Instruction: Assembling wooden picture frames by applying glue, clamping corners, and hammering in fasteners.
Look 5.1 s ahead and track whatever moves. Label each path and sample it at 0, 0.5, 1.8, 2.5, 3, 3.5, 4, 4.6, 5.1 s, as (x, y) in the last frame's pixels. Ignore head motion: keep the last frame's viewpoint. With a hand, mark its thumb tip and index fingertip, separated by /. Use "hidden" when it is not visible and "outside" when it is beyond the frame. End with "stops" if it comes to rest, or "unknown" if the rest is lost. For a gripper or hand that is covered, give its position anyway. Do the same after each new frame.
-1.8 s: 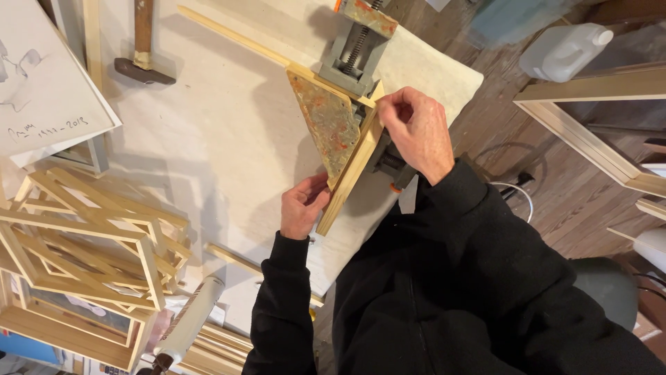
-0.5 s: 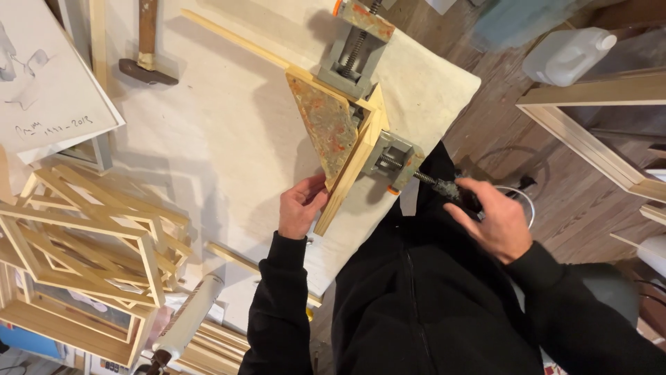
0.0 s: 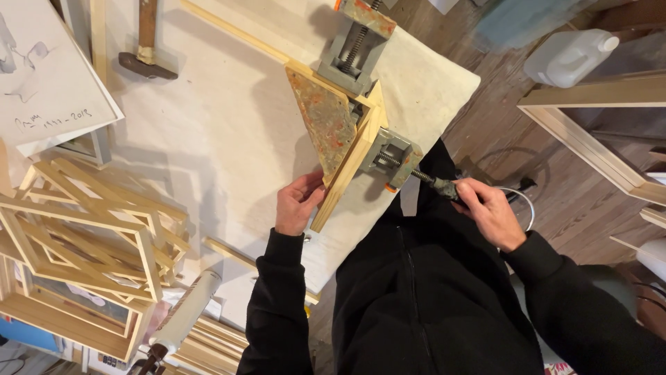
L-shaped wooden frame piece: (279, 55) (355, 19) stops
thick wooden spacer strip: (346, 173) (392, 137) stops
black clamp screw handle: (454, 192) (456, 194) (447, 220) (447, 220) (500, 155) (499, 143) (518, 140) stops
small stack of metal V-nails: (307, 237) (307, 237) (307, 237) (307, 237) (307, 237) (307, 237) (307, 237) (400, 224) (407, 233)
left hand: (322, 189)/(322, 171) (324, 187)/(324, 169) (420, 220)/(422, 223) (479, 199)/(468, 197) (509, 129)/(515, 150) (498, 130)/(505, 138) (354, 219)/(339, 215) (396, 248)/(390, 242) (400, 263)/(403, 252)
right hand: (462, 187)/(454, 189) (463, 186)/(452, 204) (448, 230)/(434, 190) (576, 9)/(584, 18) outside outside (482, 67)/(468, 51) (394, 264)/(373, 266) (407, 267)/(390, 269)

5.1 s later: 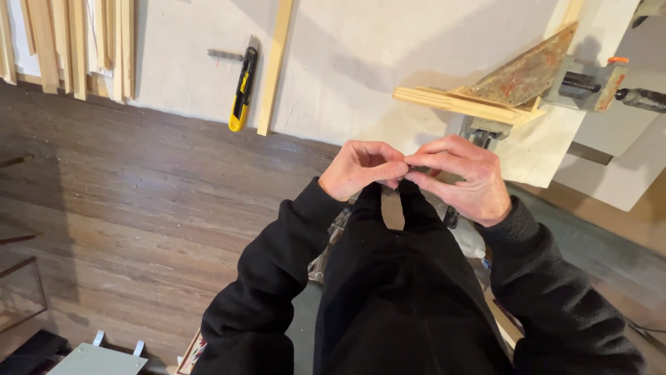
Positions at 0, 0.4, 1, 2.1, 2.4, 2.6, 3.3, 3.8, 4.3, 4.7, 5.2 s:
small stack of metal V-nails: (405, 164) (407, 169) (407, 179) (410, 182) (412, 184) (412, 186) (417, 183) (397, 144) (381, 113) stops
single metal V-nail: hidden hidden hidden hidden hidden (416, 186) (426, 186) (492, 176) (552, 110) (546, 109) hidden
left hand: (398, 169)/(403, 167) (401, 171)/(407, 170) (401, 179)/(408, 178) (405, 180)/(411, 178) (405, 184)/(411, 184) (405, 183)/(412, 182) (409, 181)/(417, 181) (372, 121)/(368, 121) (510, 133)/(518, 122) (545, 119)/(549, 110) (551, 120)/(555, 112)
right hand: (413, 176)/(410, 158) (414, 179)/(411, 163) (411, 189)/(414, 173) (416, 188)/(418, 173) (423, 192)/(423, 176) (428, 194)/(423, 179) (442, 197)/(432, 187) (501, 180)/(501, 171) (564, 120)/(560, 115) (559, 116)/(554, 109) outside

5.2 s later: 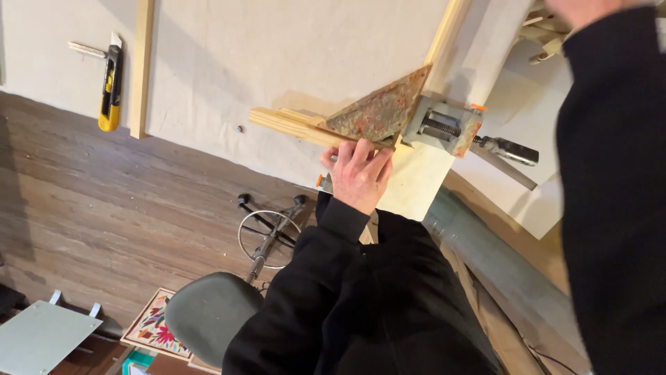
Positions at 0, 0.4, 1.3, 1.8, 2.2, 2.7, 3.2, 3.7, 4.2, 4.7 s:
wooden-handled hammer: hidden hidden (426, 203) (419, 202) (415, 201) (418, 197) (419, 207) (454, 225) (404, 199) (437, 198)
left hand: (389, 158)/(389, 152) (388, 157)/(388, 151) (383, 159)/(379, 159) (382, 163)/(379, 161) (382, 163)/(379, 160) (382, 161)/(376, 161) (381, 160)/(378, 159) (378, 163)/(382, 105) (370, 157)/(379, 101) (371, 156)/(379, 101)
right hand: outside/(535, 3) (537, 25)/(552, 29) (425, 261)/(442, 236) (421, 258)/(437, 232) (416, 258)/(432, 229) (417, 255)/(432, 228) (419, 261)/(434, 236) (428, 283)/(443, 265) (407, 262)/(417, 260) (417, 263)/(425, 264)

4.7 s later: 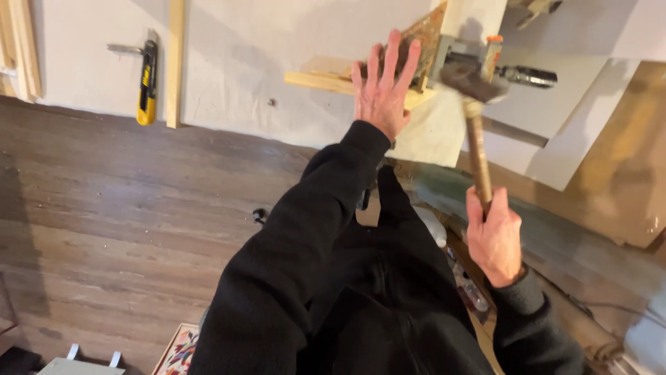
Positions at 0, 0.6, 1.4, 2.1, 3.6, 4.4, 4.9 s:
wooden-handled hammer: (476, 127) (447, 123) (458, 129) hidden hidden hidden hidden
black clamp screw handle: (365, 198) (365, 198) (365, 198) (373, 177) stops
black clamp screw handle: (531, 76) (531, 76) (531, 76) (531, 76) (532, 64) (528, 69) (536, 62)
left hand: (402, 109)/(412, 39) (401, 108)/(411, 37) (401, 104)/(413, 33) (388, 172)/(359, 158) (385, 181)/(368, 180) (382, 185)/(364, 184) (354, 171)/(360, 170)
right hand: (469, 194)/(476, 196) (463, 184)/(473, 185) (471, 183)/(480, 182) outside (542, 52)/(532, 78) (542, 52)/(533, 81) (521, 77)/(549, 37)

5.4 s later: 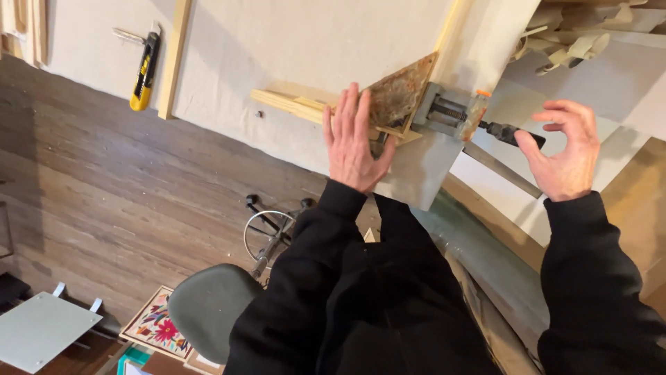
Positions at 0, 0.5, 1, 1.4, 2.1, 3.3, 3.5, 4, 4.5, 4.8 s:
paint-stained triangular plate: (395, 96) (364, 57) (371, 67) stops
L-shaped wooden frame piece: (441, 45) (446, 34) (438, 45) (244, 128) (85, 192) (173, 73) (206, 71) (228, 52) stops
black clamp screw handle: (517, 136) (528, 138) (537, 140) (545, 142) stops
left hand: (387, 136)/(358, 90) (366, 96)/(337, 47) (344, 144)/(346, 95) (175, 151)/(144, 117) (32, 220)/outside (140, 151)/(116, 137) (186, 151)/(171, 142) (214, 134)/(206, 127) (55, 131)/(120, 75) (35, 137)/(104, 83)
right hand: (521, 135)/(539, 124) (441, 66)/(457, 61) (427, 54)/(449, 38) (334, 149)/(336, 128) (132, 209)/(149, 184) (217, 224)/(222, 222) (227, 224)/(237, 235) (208, 200)/(204, 163) (76, 261)/(122, 178) (45, 245)/(100, 153)

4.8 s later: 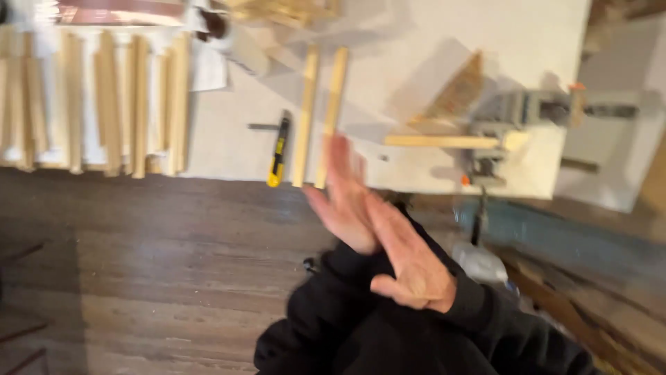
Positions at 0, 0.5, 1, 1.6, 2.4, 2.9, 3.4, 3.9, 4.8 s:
yellow and black utility knife: (280, 150) (280, 150) (294, 140) (597, 183) (614, 160) (609, 152) (608, 159) (652, 166) (335, 173)
thick wooden spacer strip: (441, 142) (441, 142) (441, 142) (441, 142) (465, 138) (469, 134) (475, 132) (478, 133) (460, 147)
left hand: (312, 193)/(337, 141) (296, 127)/(294, 104) (300, 149)/(292, 136) (567, 188)/(557, 156) (529, 146)/(544, 126) (528, 145)/(542, 126) (527, 147)/(541, 126) (525, 149)/(540, 127) (300, 247)/(312, 259)
right hand: (371, 276)/(372, 192) (450, 215)/(444, 216) (422, 216)/(415, 211) (564, 174)/(581, 145) (575, 150)/(582, 129) (575, 143)/(582, 122) (579, 146)/(586, 127) (593, 157)/(594, 146) (356, 187)/(339, 169)

